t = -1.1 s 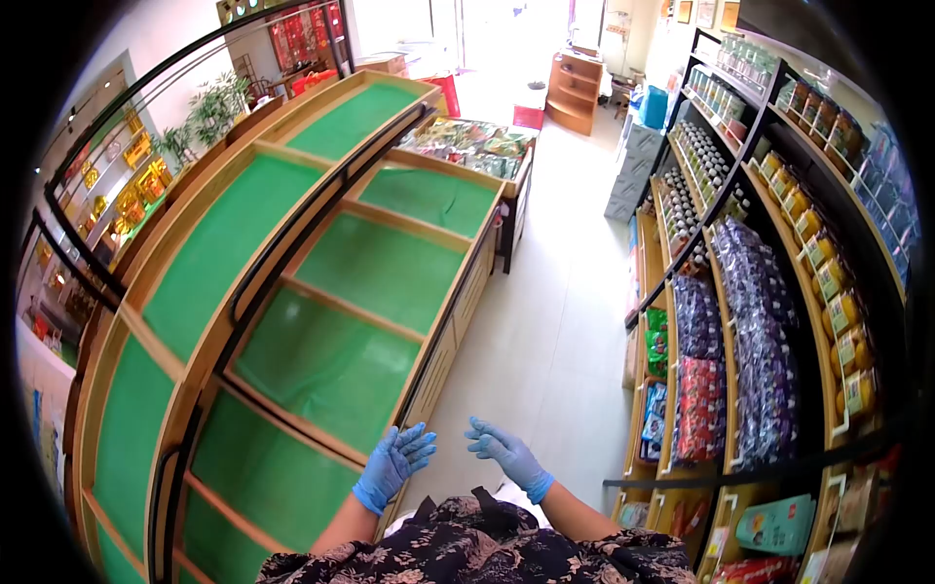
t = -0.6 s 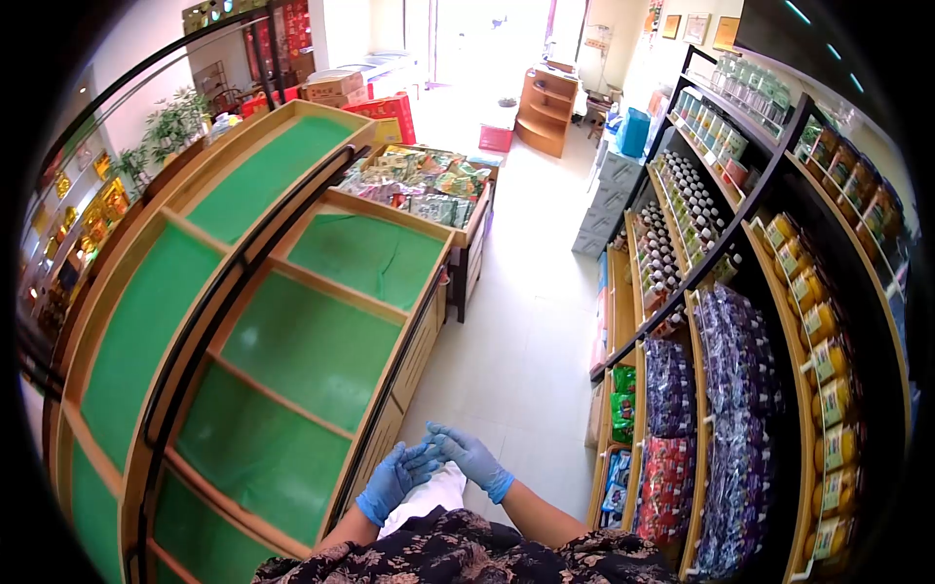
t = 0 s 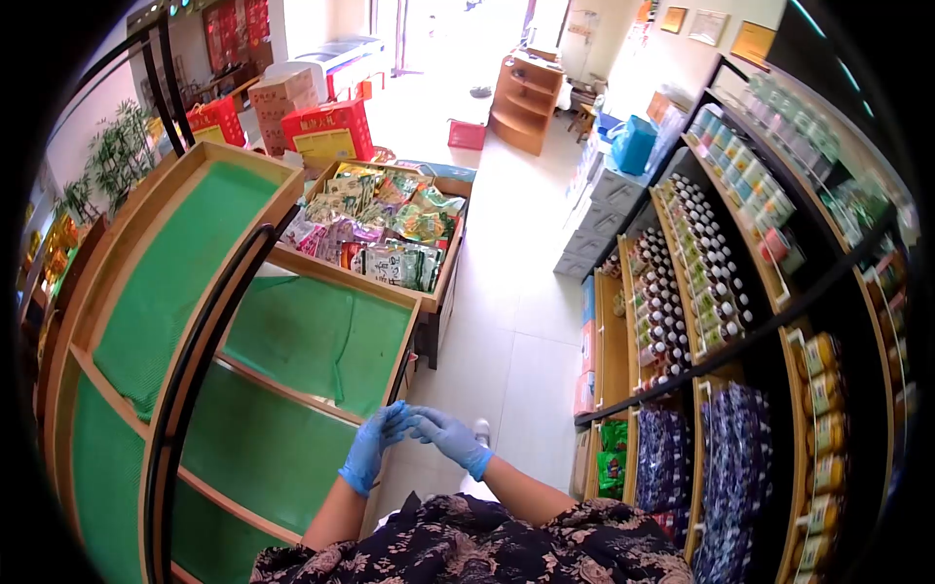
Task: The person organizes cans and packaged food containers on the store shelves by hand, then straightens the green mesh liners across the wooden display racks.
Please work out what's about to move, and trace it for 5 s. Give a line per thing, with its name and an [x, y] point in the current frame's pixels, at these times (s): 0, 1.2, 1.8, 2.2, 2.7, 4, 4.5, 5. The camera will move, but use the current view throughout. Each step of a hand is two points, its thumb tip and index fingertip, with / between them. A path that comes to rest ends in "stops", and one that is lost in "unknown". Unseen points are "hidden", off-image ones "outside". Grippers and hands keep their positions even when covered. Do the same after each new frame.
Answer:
green mesh liner: [311, 339] [317, 323] [319, 311] [319, 311] [319, 311] hidden hidden hidden
left hand: [381, 407]/[402, 404] [318, 338]/[286, 331] [355, 313]/[335, 315] [473, 231]/[483, 241] [532, 182]/[551, 194] [491, 90]/[499, 90] [453, 62]/[457, 65] [424, 52]/[428, 54]
right hand: [416, 419]/[408, 409] [371, 368]/[357, 353] [381, 311]/[380, 309] [520, 228]/[493, 237] [606, 191]/[578, 197] [529, 77]/[518, 83] [494, 62]/[485, 66] [448, 51]/[442, 56]

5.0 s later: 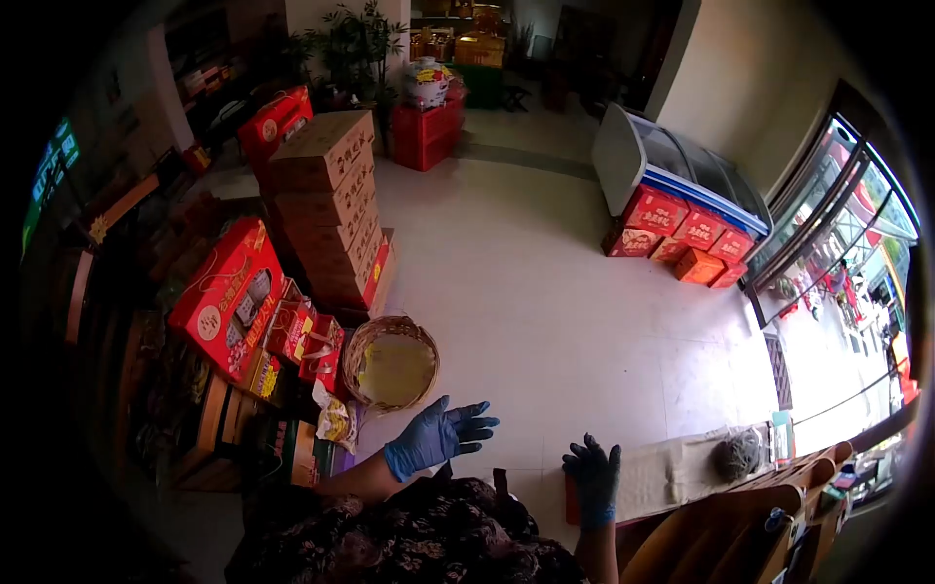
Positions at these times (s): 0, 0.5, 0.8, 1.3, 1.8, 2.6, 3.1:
left hand: [445, 397]/[485, 407] [475, 235]/[496, 233] [554, 174]/[568, 180] [658, 192]/[665, 198] [712, 212]/[717, 222] [782, 250]/[786, 258] [800, 265]/[803, 272]
right hand: [620, 448]/[586, 439] [600, 240]/[572, 250] [648, 234]/[627, 233] [711, 220]/[696, 220] [758, 255]/[747, 248] [805, 291]/[797, 285] [824, 298]/[817, 292]

